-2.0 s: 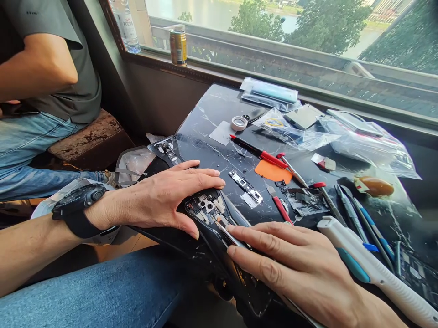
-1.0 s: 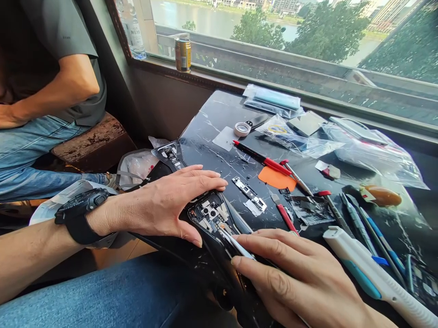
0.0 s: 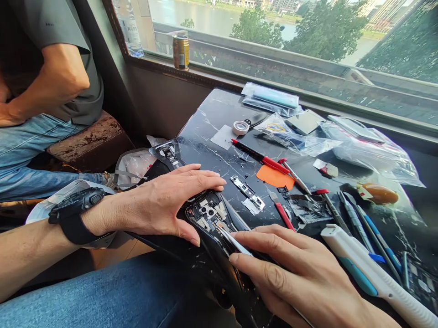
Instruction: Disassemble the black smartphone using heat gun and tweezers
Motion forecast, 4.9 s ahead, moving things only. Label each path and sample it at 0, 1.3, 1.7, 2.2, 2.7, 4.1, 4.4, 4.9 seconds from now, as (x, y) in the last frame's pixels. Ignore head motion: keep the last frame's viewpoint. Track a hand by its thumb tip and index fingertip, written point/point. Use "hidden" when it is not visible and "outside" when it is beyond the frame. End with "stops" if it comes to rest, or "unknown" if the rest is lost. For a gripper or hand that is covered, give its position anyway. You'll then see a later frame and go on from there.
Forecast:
opened black smartphone: (222, 244) (246, 262) (246, 263) (253, 267) stops
metal tweezers: (264, 273) outside outside outside outside outside outside outside
left hand: (200, 238)/(227, 188) (213, 233)/(226, 228) (212, 223)/(221, 230) (226, 275)/(258, 238) (244, 304)/(272, 244) (243, 314)/(272, 247) (241, 308)/(270, 248) (235, 279)/(264, 295)
right hand: (255, 265)/(235, 262) (358, 269)/(325, 260) (334, 305)/(320, 315) outside (325, 315)/(313, 323) (333, 314)/(304, 303) outside/(298, 315) outside

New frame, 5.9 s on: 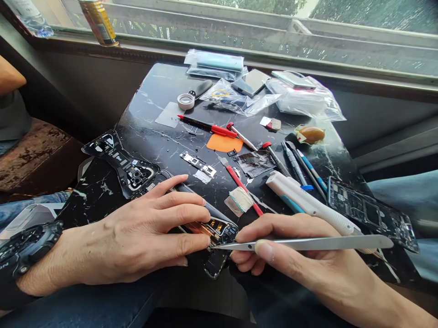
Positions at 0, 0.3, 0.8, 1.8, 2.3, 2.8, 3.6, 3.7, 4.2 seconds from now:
metal tweezers: (301, 244) (315, 263) (325, 267) (323, 290) (302, 282) (245, 252) (291, 276) (290, 270) (272, 275)
left hand: (188, 250)/(209, 243) (190, 250)/(214, 243) (189, 248)/(212, 248) (183, 247)/(211, 247) (186, 246)/(212, 247) (186, 247)/(211, 247) (160, 244)/(187, 190) (162, 244)/(188, 190) (165, 237)/(189, 193)
right hand: (251, 244)/(237, 245) (254, 261)/(239, 258) (265, 254)/(249, 247) (275, 270)/(248, 271) (265, 260)/(243, 260) (262, 267)/(238, 265) (271, 259)/(243, 255) (268, 254)/(241, 252) (254, 249)/(228, 254)

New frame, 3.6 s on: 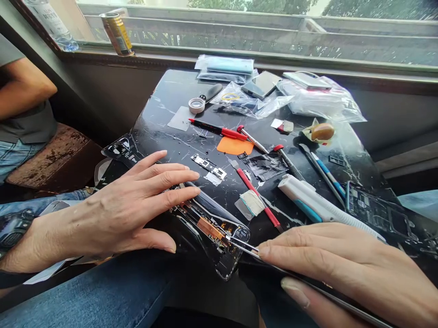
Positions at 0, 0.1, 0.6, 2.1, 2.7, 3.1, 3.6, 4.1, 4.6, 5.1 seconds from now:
metal tweezers: (308, 282) (306, 277) (287, 280) (236, 249) (235, 248) (233, 244) (238, 251) (238, 248) (238, 242) (261, 272)
left hand: (173, 243)/(199, 192) (175, 243)/(200, 192) (177, 236)/(201, 194) (177, 237)/(201, 194) (177, 233)/(201, 195) (177, 233)/(200, 197) (177, 234)/(200, 196) (176, 238)/(200, 196) stops
right hand: (286, 264)/(257, 259) (282, 259)/(254, 255) (267, 253)/(241, 257) (268, 271)/(237, 266) (275, 277)/(236, 263) (265, 260)/(237, 263) (268, 266)/(231, 264) (272, 271)/(231, 263) (264, 259)/(234, 252) (248, 250)/(224, 247)

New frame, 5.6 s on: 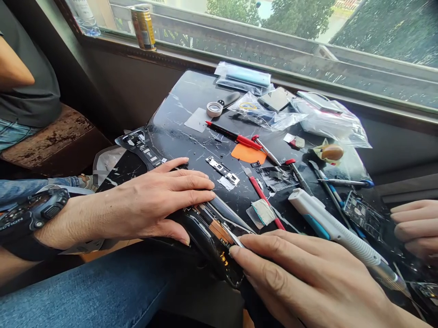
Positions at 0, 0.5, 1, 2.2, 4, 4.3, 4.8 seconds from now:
opened black smartphone: (215, 233) (214, 234) (215, 234) (217, 233) (234, 244) (237, 235) (239, 235)
metal tweezers: (239, 242) (227, 237) (327, 281) (294, 213) (391, 280) (362, 260) (340, 248)
right hand: (264, 256)/(232, 259) (262, 265)/(230, 260) (270, 241)/(244, 239) (245, 207)/(236, 215) (302, 245)/(262, 233) (287, 238)/(268, 260) (287, 232)/(265, 252)

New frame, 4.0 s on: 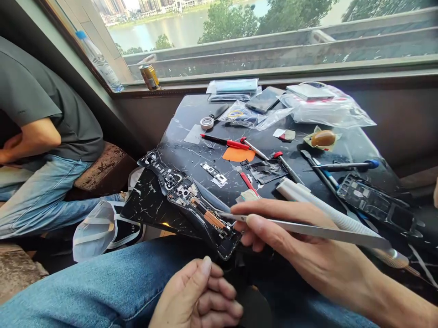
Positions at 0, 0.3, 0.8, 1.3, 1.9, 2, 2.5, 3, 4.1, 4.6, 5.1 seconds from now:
metal tweezers: (305, 230) (294, 221) (280, 214) (279, 216) (292, 221) (289, 222) (278, 213) (291, 223) (268, 210) (277, 209) (276, 207)
right hand: (245, 212)/(229, 211) (241, 211)/(235, 230) (236, 205)/(237, 227) (239, 208)/(235, 224) (240, 210)/(234, 225) (238, 212)/(233, 226) (235, 208)/(233, 225) (234, 218)/(232, 236) (234, 209)/(232, 219) (233, 209)/(234, 226) (231, 209)/(234, 225)

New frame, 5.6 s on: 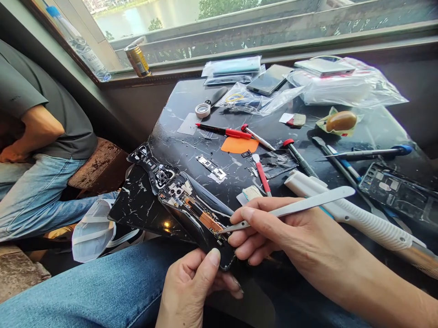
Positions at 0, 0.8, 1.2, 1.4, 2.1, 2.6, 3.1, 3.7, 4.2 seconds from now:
opened black smartphone: (200, 219) (201, 222) (188, 228) (182, 235) (168, 243) (152, 270) (155, 290) outside outside
metal tweezers: (287, 210) (330, 254) (248, 211) (207, 175) (190, 184) (196, 198) stops
left hand: (225, 244)/(231, 266) (215, 253)/(219, 269) (191, 252)/(200, 245) (182, 262)/(190, 248) (181, 279)/(169, 260) (146, 300)/(166, 267) (117, 253)/(142, 247) (65, 254)/(130, 217) (6, 274)/(85, 226)
right hand: (231, 211)/(232, 228) (253, 209)/(234, 206) (232, 206)/(214, 206) (213, 205)/(203, 201) (182, 215)/(178, 193) (171, 291)/(178, 262) outside/(173, 281) outside unknown

